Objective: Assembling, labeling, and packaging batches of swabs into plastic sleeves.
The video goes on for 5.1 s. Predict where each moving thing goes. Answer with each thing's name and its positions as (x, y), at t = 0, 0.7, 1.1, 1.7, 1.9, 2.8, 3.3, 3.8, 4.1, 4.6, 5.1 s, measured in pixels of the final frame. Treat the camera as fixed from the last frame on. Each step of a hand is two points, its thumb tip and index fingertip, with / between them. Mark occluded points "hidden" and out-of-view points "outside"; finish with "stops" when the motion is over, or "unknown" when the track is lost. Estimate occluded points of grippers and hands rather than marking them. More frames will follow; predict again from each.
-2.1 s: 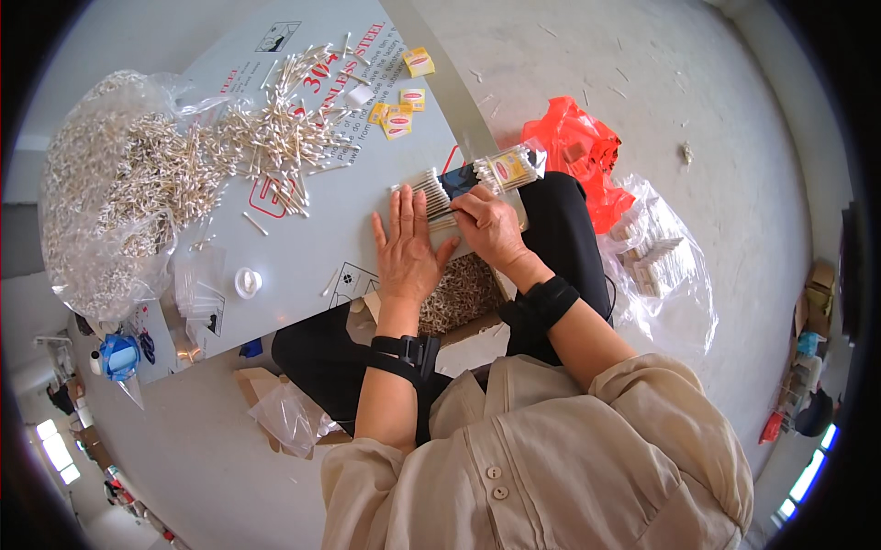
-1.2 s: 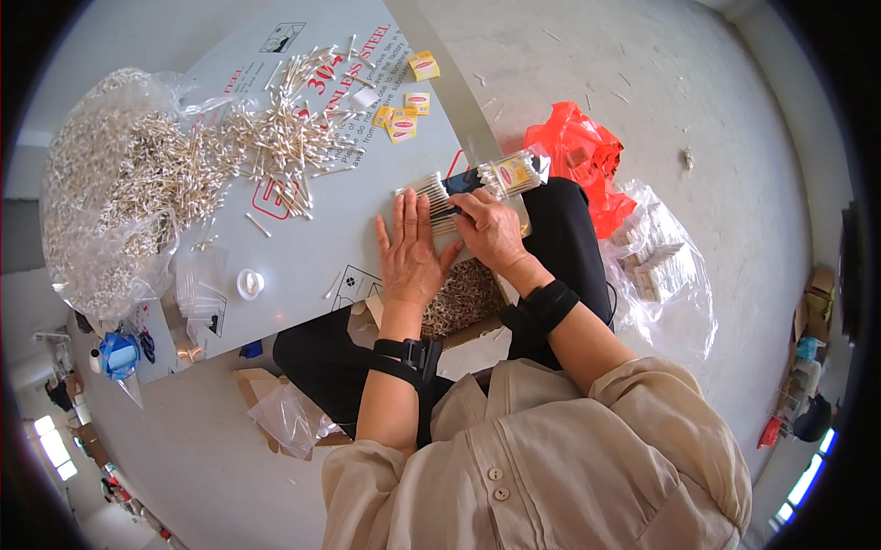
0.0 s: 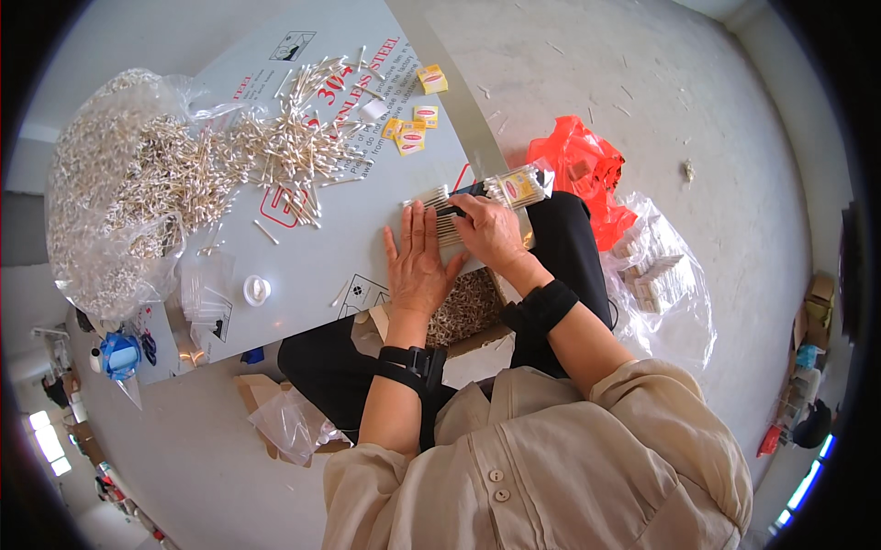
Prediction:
clear swab sleeve with yellow label: (520, 187) (520, 187) (520, 187) (520, 187) (525, 183) (511, 192) (515, 187) (523, 183) (530, 182) (548, 177) (548, 178)
batch of aligned cotton swabs: (443, 220) (444, 225) (445, 226) (445, 219) (450, 216) (481, 203) (472, 202) (485, 196) hidden hidden hidden
right hand: (458, 219)/(453, 202) (440, 191)/(441, 190) (450, 197)/(445, 184) (461, 238)/(447, 206) (467, 232)/(453, 201) (499, 210)/(502, 166) (522, 167)/(515, 156) (513, 173)/(505, 164) (519, 182)/(523, 172) (501, 188)/(506, 171) (522, 177)/(517, 166)

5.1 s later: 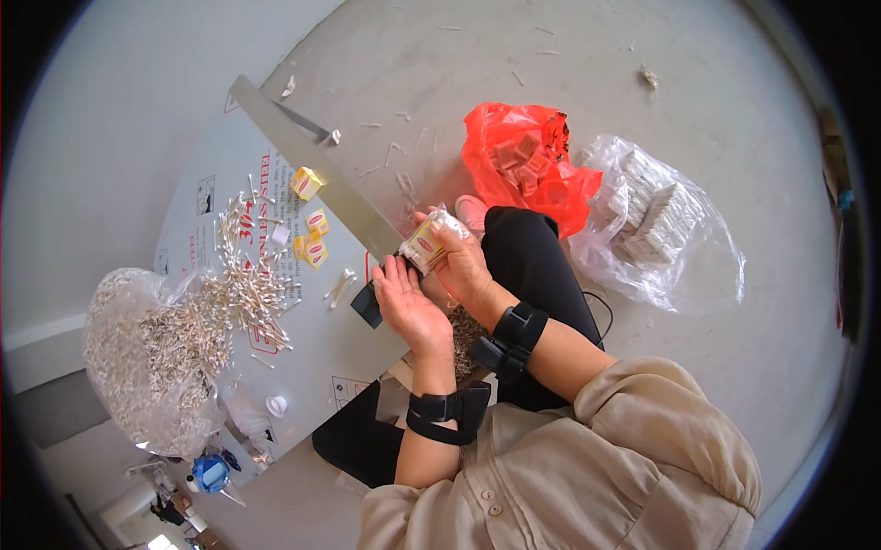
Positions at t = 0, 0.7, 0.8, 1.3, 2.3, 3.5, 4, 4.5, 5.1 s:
clear swab sleeve with yellow label: (431, 241) (434, 240) (435, 241) (435, 238) (433, 237) (419, 327) (397, 315) (388, 310) (387, 310)
left hand: (373, 278)/(375, 263) (370, 261)/(386, 261) (369, 260)/(387, 259) (392, 279)/(396, 268) (384, 278)/(386, 262) (414, 335)/(409, 326) (396, 312)/(389, 304) (386, 301)/(385, 295) (385, 296)/(383, 291)
right hand: (433, 225)/(429, 211) (434, 228)/(427, 215) (433, 228)/(426, 216) (431, 229)/(424, 216) (429, 226)/(422, 217) (412, 292)/(408, 297) (394, 303)/(407, 299) (396, 304)/(390, 292) (400, 310)/(397, 305)

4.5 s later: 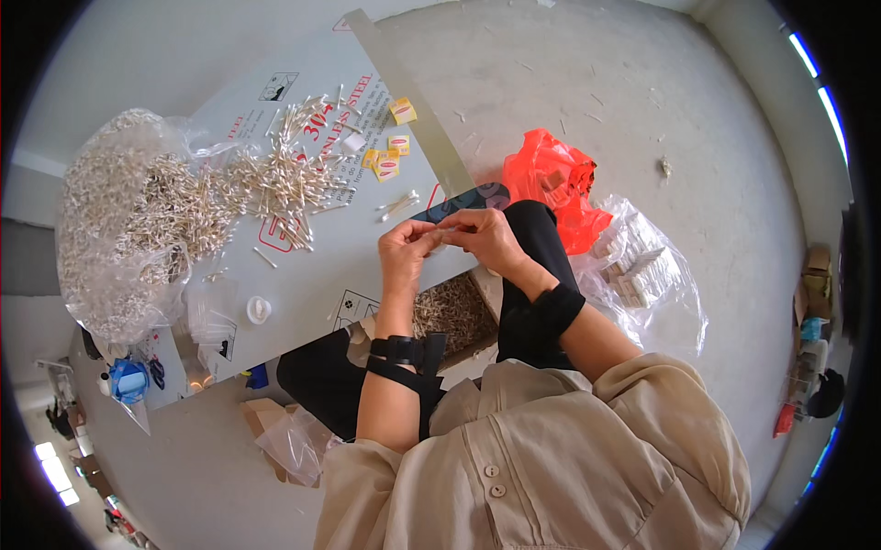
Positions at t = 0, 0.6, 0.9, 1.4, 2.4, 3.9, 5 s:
left hand: (440, 230)/(437, 227) (437, 227)/(434, 224) (434, 243)/(431, 234) (432, 244)/(434, 241) (433, 244)/(431, 244) (414, 244)/(414, 239) (421, 244)/(422, 240)
right hand: (445, 237)/(442, 226) (451, 242)/(453, 233) (455, 240)/(457, 230) (455, 240)/(456, 236) (453, 242)/(457, 236) (446, 240)/(450, 232) (445, 242)/(448, 233)

